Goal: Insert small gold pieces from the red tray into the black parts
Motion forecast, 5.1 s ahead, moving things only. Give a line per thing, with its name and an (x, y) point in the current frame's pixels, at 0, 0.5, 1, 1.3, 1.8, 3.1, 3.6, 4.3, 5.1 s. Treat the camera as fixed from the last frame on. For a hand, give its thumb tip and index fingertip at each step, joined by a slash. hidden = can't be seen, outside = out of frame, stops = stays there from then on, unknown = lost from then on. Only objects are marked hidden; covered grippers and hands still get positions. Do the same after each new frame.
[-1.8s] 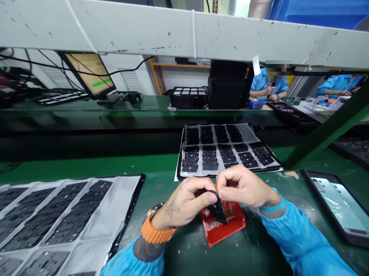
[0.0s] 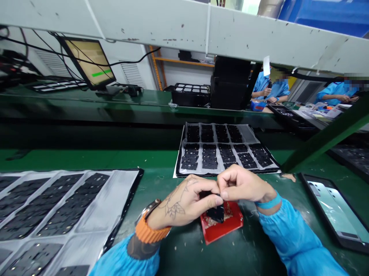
flat black plastic part: (216, 209) (204, 171) (207, 168) (209, 169) (209, 171) (221, 169) (213, 170) (210, 172) (208, 171)
left hand: (227, 197)/(216, 206) (202, 157)/(198, 166) (206, 164)/(204, 165) (207, 164)/(205, 165) (205, 164)/(205, 163) (216, 171)/(215, 169) (206, 165)/(205, 166) (202, 164)/(203, 169) (201, 162)/(198, 170)
right hand: (217, 198)/(227, 197) (215, 176)/(217, 180) (221, 168)/(223, 174) (218, 167)/(226, 173) (218, 168)/(226, 174) (228, 165)/(229, 170) (221, 166)/(219, 164) (219, 170)/(220, 169) (216, 167)/(217, 167)

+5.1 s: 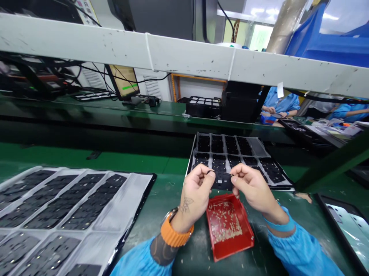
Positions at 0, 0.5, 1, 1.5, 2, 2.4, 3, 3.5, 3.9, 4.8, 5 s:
flat black plastic part: (222, 181) (227, 181) (217, 181) (222, 190) (223, 192) (215, 184) (216, 184) (220, 176) (278, 168) hidden hidden
left hand: (216, 171)/(212, 179) (221, 179)/(220, 185) (217, 175)/(213, 185) (219, 191)/(219, 201) (220, 193)/(224, 200) (215, 181)/(211, 190) (214, 182)/(214, 192) (220, 176)/(218, 178) (188, 157)/(189, 154) (173, 166)/(175, 170) (172, 166)/(175, 169)
right hand: (230, 178)/(230, 178) (234, 173)/(236, 177) (228, 179)/(225, 178) (230, 186)/(228, 191) (232, 190)/(229, 193) (225, 187)/(223, 191) (225, 196)/(230, 202) (230, 173)/(228, 170) (285, 164)/(283, 166) (226, 174)/(222, 174) (225, 174)/(222, 176)

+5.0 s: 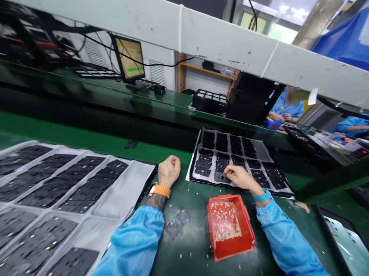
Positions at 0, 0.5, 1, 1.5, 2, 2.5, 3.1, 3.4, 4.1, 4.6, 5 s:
flat black plastic part: hidden hidden (119, 154) (231, 173) (237, 174) (239, 174) (244, 184) (244, 186) (246, 191) (244, 189) (234, 173)
left hand: (177, 159)/(179, 162) (167, 147)/(162, 148) (147, 143)/(140, 142) (232, 174)/(233, 169) (245, 175)/(233, 185) (247, 172)/(234, 183) (249, 184)/(253, 184) (250, 187)/(260, 186) (252, 191)/(259, 186) (248, 188)/(252, 185) (238, 173)/(239, 178)
right hand: (229, 174)/(226, 175) (227, 176)/(225, 177) (230, 175)/(226, 173) (250, 172)/(247, 161) (254, 174)/(248, 176) (254, 174)/(246, 176) (260, 184)/(255, 183) (261, 188)/(254, 184) (270, 193)/(258, 190) (269, 193)/(257, 191) (259, 185)/(264, 193)

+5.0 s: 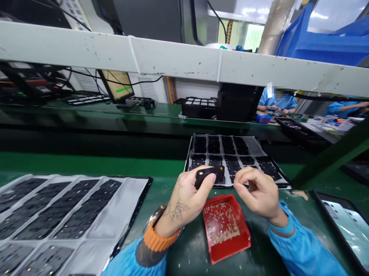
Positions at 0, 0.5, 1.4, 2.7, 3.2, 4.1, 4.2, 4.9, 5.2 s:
flat black plastic part: (210, 175) (220, 181) (220, 190) (218, 190) (219, 190) (221, 187) (222, 180) (212, 174) (213, 174)
left hand: (213, 174)/(217, 178) (222, 181)/(227, 185) (223, 189)/(226, 199) (223, 190)/(225, 201) (224, 189)/(228, 198) (226, 186)/(229, 194) (222, 180)/(225, 182) (211, 173)/(210, 172) (209, 171)/(212, 172)
right hand: (235, 182)/(239, 188) (231, 186)/(226, 192) (229, 195)/(217, 194) (230, 195)/(215, 192) (231, 194)/(217, 193) (233, 195)/(228, 199) (241, 189)/(245, 193) (233, 195)/(238, 202) (235, 198)/(237, 206)

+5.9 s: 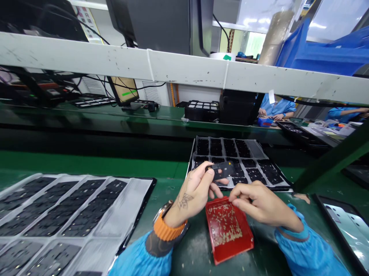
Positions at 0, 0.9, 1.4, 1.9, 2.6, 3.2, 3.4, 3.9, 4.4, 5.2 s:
flat black plastic part: (220, 170) (229, 178) (229, 178) (236, 183) (228, 179) (225, 178) (218, 174) (219, 175) (223, 178) (221, 178)
left hand: (217, 167)/(218, 173) (226, 178)/(229, 179) (227, 178)/(229, 181) (233, 184)/(234, 182) (227, 173)/(226, 173) (225, 171)/(224, 175) (225, 172)/(220, 178) (222, 176)/(218, 185) (225, 181)/(218, 192) (224, 178)/(219, 190)
right hand: (234, 199)/(233, 207) (238, 173)/(231, 172) (238, 172)/(233, 175) (244, 173)/(245, 183) (236, 173)/(233, 179) (231, 175)/(232, 183) (229, 178)/(228, 183) (228, 185)/(227, 191) (232, 190)/(236, 197) (233, 191)/(234, 200)

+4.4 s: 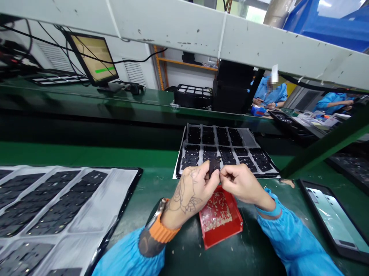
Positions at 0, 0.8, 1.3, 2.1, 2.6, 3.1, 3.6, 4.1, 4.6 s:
flat black plastic part: (214, 168) (213, 167) (216, 168) (219, 173) (221, 176) (220, 176) (222, 181) stops
right hand: (224, 179)/(228, 186) (226, 181)/(226, 190) (227, 181)/(230, 188) (229, 167)/(224, 168) (230, 173)/(229, 178) (228, 176)/(226, 179) (233, 178)/(229, 183) (234, 177)/(232, 184) (233, 173)/(230, 182)

